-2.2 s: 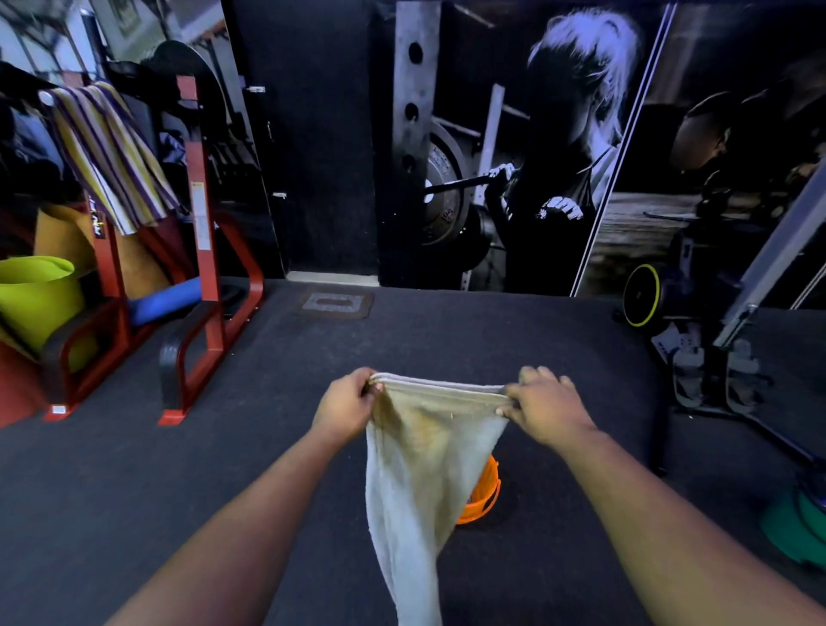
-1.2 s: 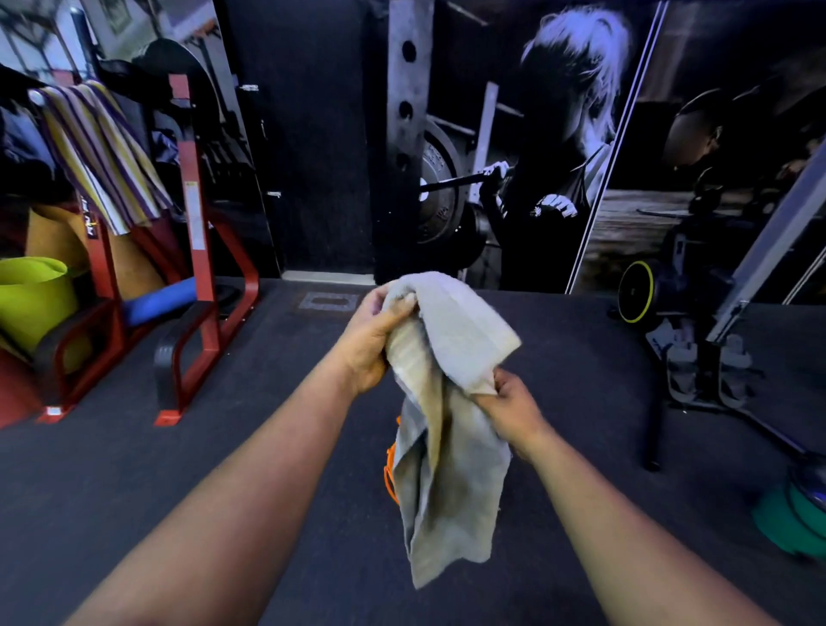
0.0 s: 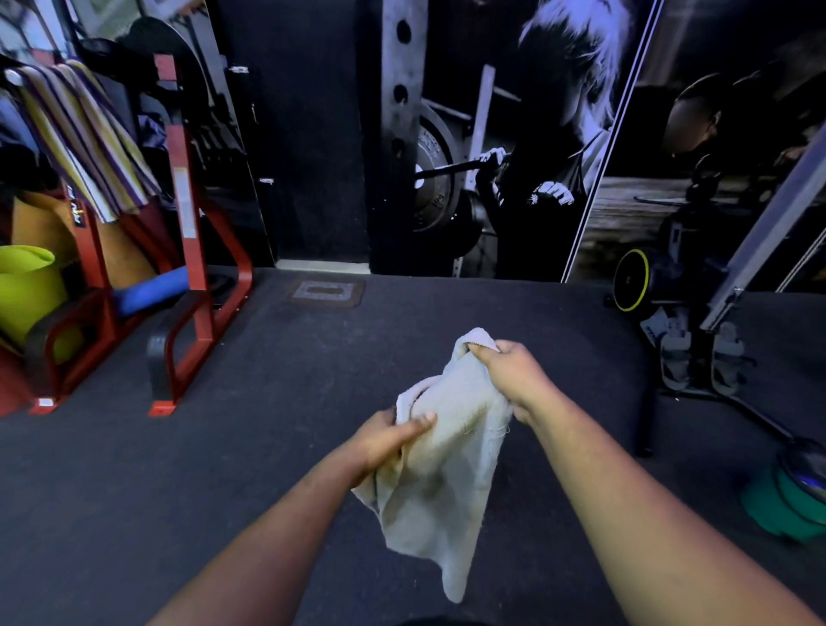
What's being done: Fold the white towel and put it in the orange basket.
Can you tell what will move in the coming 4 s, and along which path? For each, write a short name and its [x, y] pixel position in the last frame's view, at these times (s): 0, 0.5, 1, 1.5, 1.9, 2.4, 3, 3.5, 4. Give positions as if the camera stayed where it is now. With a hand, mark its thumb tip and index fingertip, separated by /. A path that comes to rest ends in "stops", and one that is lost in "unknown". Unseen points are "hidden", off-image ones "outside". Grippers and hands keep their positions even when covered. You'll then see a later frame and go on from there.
white towel: [443, 458] [450, 437] [413, 448] [438, 459] [453, 435] [445, 441] [448, 441] [447, 429] [456, 401]
left hand: [428, 415]/[421, 424] [396, 437]/[393, 436] [396, 392]/[397, 378] [405, 398]/[404, 398] [389, 349]/[394, 353] [394, 362]/[386, 362] [401, 379]/[396, 359] [390, 374]/[389, 368] [403, 317]/[399, 323]
right hand: [470, 344]/[479, 360] [477, 341]/[475, 347] [491, 389]/[482, 385] [490, 389]/[483, 388] [500, 387]/[497, 382] [502, 376]/[503, 376] [512, 385]/[526, 367] [507, 372]/[508, 363] [504, 359]/[518, 340]

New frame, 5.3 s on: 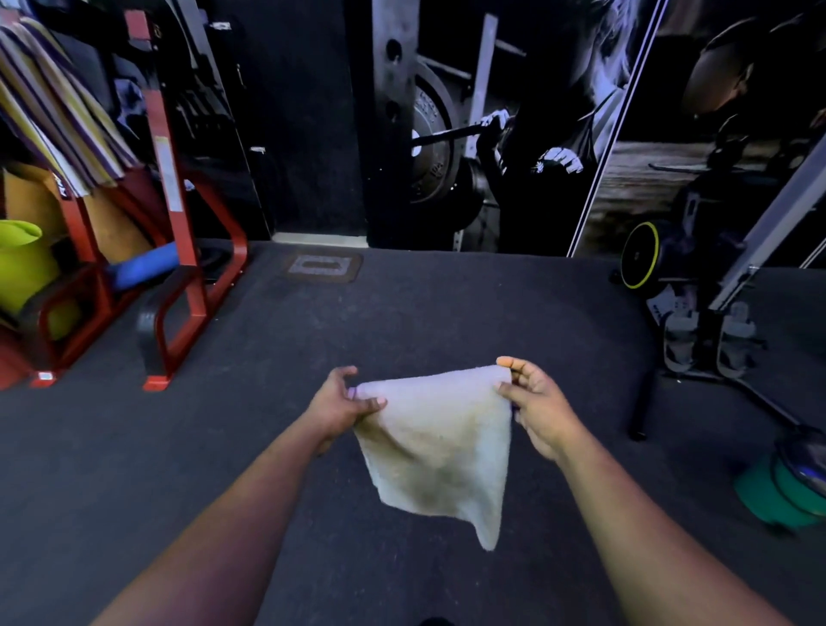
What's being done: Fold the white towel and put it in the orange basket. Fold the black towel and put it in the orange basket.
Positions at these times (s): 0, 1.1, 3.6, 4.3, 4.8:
white towel: [441, 441] [384, 341] [408, 422] [408, 422] hidden
left hand: [392, 404]/[368, 376] [359, 329]/[358, 315] [395, 404]/[381, 395] [321, 477]/[266, 485] outside
right hand: [498, 387]/[497, 367] [445, 324]/[447, 303] [416, 397]/[428, 390] [325, 454]/[319, 427] outside

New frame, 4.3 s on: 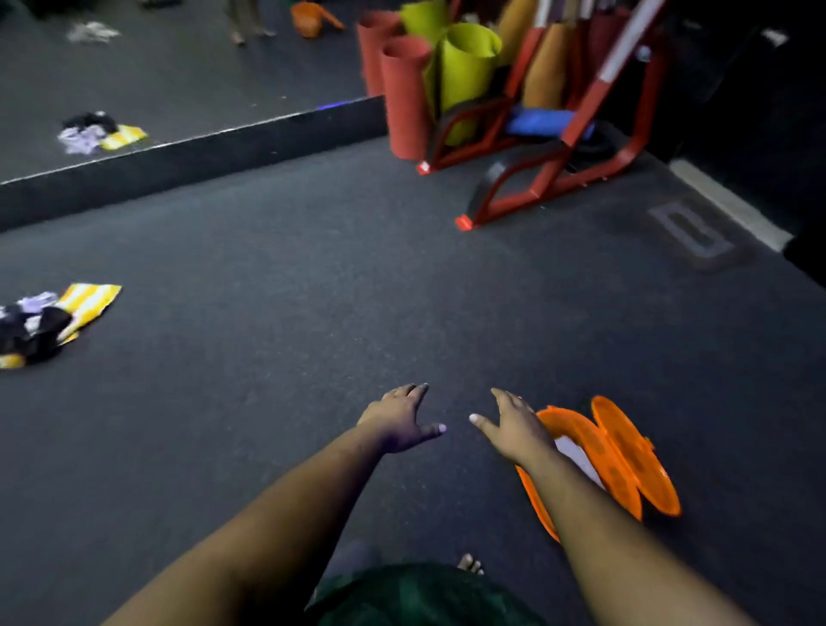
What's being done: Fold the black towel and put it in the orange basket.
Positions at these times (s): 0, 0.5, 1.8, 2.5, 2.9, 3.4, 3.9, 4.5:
black towel: [31, 332] [31, 332] [31, 332] [31, 332] [31, 332] [31, 332] [35, 323] [12, 303]
left hand: [440, 426]/[415, 380] [112, 471]/[82, 438] outside outside outside outside [4, 331]/[1, 335] outside
right hand: [465, 414]/[489, 388] [162, 428]/[194, 385] outside outside outside outside [21, 315]/[40, 312] [8, 290]/[15, 291]

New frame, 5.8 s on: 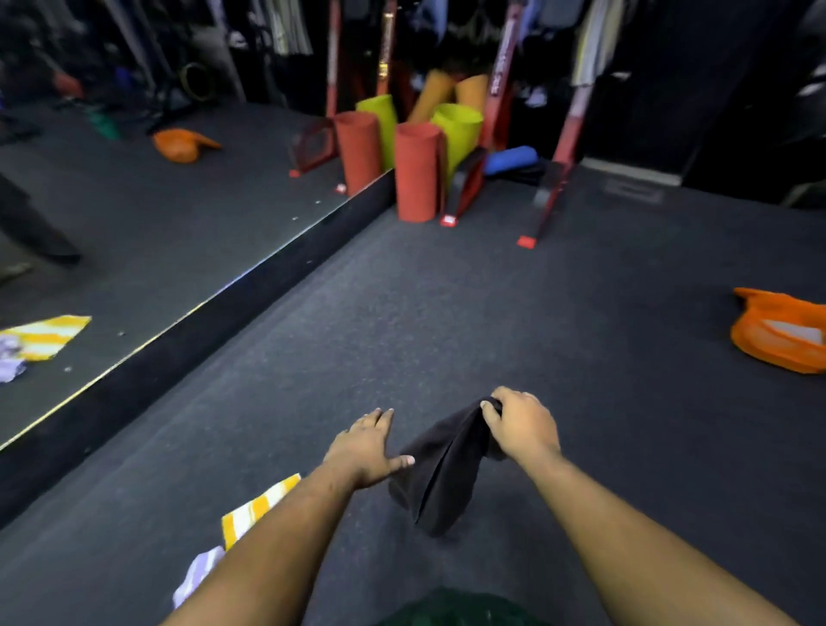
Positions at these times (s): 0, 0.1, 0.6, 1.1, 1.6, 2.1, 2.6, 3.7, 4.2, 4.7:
black towel: [444, 467] [500, 465] [728, 462] outside outside outside outside outside outside outside
left hand: [428, 453]/[401, 400] [475, 442]/[446, 388] [702, 386]/[677, 334] outside outside outside outside outside outside outside
right hand: [500, 397]/[507, 406] [548, 390]/[554, 399] [817, 377]/[818, 387] outside outside outside outside outside outside outside

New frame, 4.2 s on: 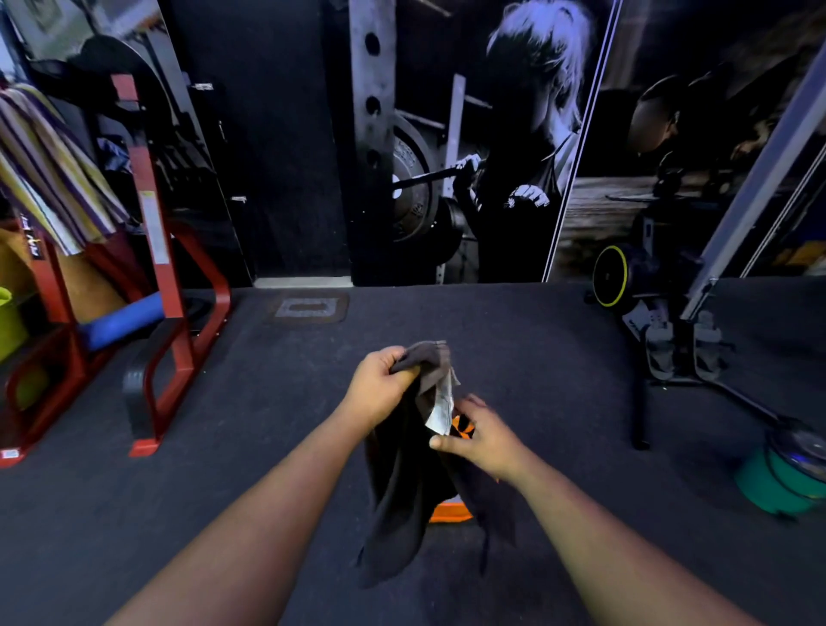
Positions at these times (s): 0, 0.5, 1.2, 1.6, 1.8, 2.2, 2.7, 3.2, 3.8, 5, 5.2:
black towel: [413, 465] [416, 452] [421, 472] [407, 469] [406, 481] [457, 489] [448, 495] [411, 475] [439, 458] [419, 440] [431, 451]
left hand: [421, 369]/[420, 374] [413, 370]/[417, 372] [327, 369]/[327, 372] [353, 384]/[358, 391] [393, 400]/[400, 399] [420, 411]/[422, 416] [429, 431]/[433, 424] [370, 394]/[382, 389] [390, 369]/[387, 375] [390, 344]/[374, 341] [372, 338]/[360, 336]
right hand: [428, 443]/[436, 413] [465, 416]/[470, 412] [497, 428]/[522, 436] [498, 420]/[502, 414] [473, 412]/[467, 396] [446, 418]/[454, 409] [438, 413]/[465, 413] [489, 444]/[497, 430] [505, 390]/[516, 381] [475, 382]/[464, 370] [481, 371]/[469, 358]

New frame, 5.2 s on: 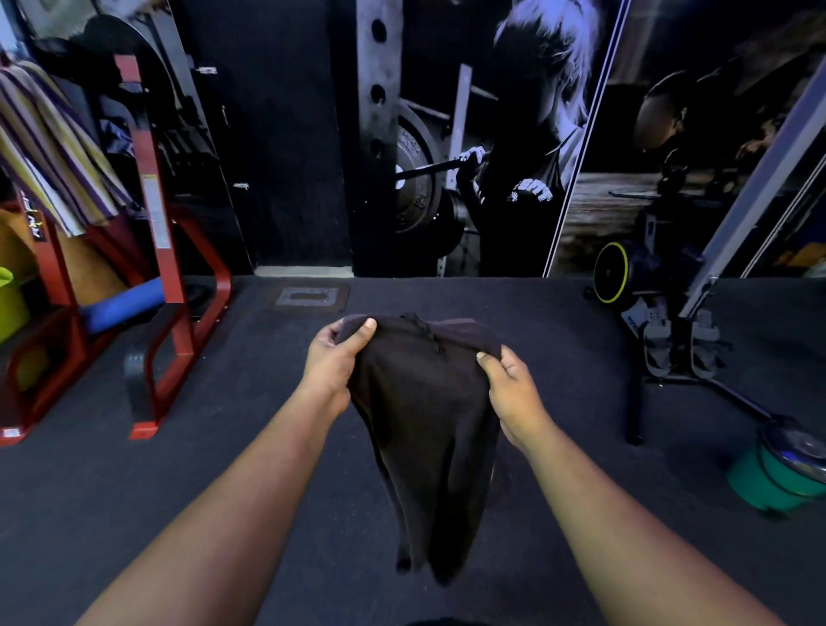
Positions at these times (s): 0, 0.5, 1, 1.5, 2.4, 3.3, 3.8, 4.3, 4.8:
black towel: [429, 432] [439, 428] [431, 455] [445, 459] [439, 443] [440, 418] [450, 381] [474, 431] [472, 431]
left hand: [373, 321]/[361, 319] [396, 335]/[407, 329] [407, 359]/[415, 347] [391, 373]/[394, 376] [384, 357]/[370, 358] [382, 351]/[378, 342] [419, 361]/[418, 341] [427, 381]/[415, 382] [430, 419]/[426, 402]
right hand: [479, 356]/[468, 344] [469, 405]/[463, 399] [477, 391]/[472, 382] [489, 371]/[482, 365] [495, 363]/[503, 369] [498, 364]/[504, 359] [506, 369]/[507, 354] [534, 409]/[540, 383] [505, 424]/[505, 408]

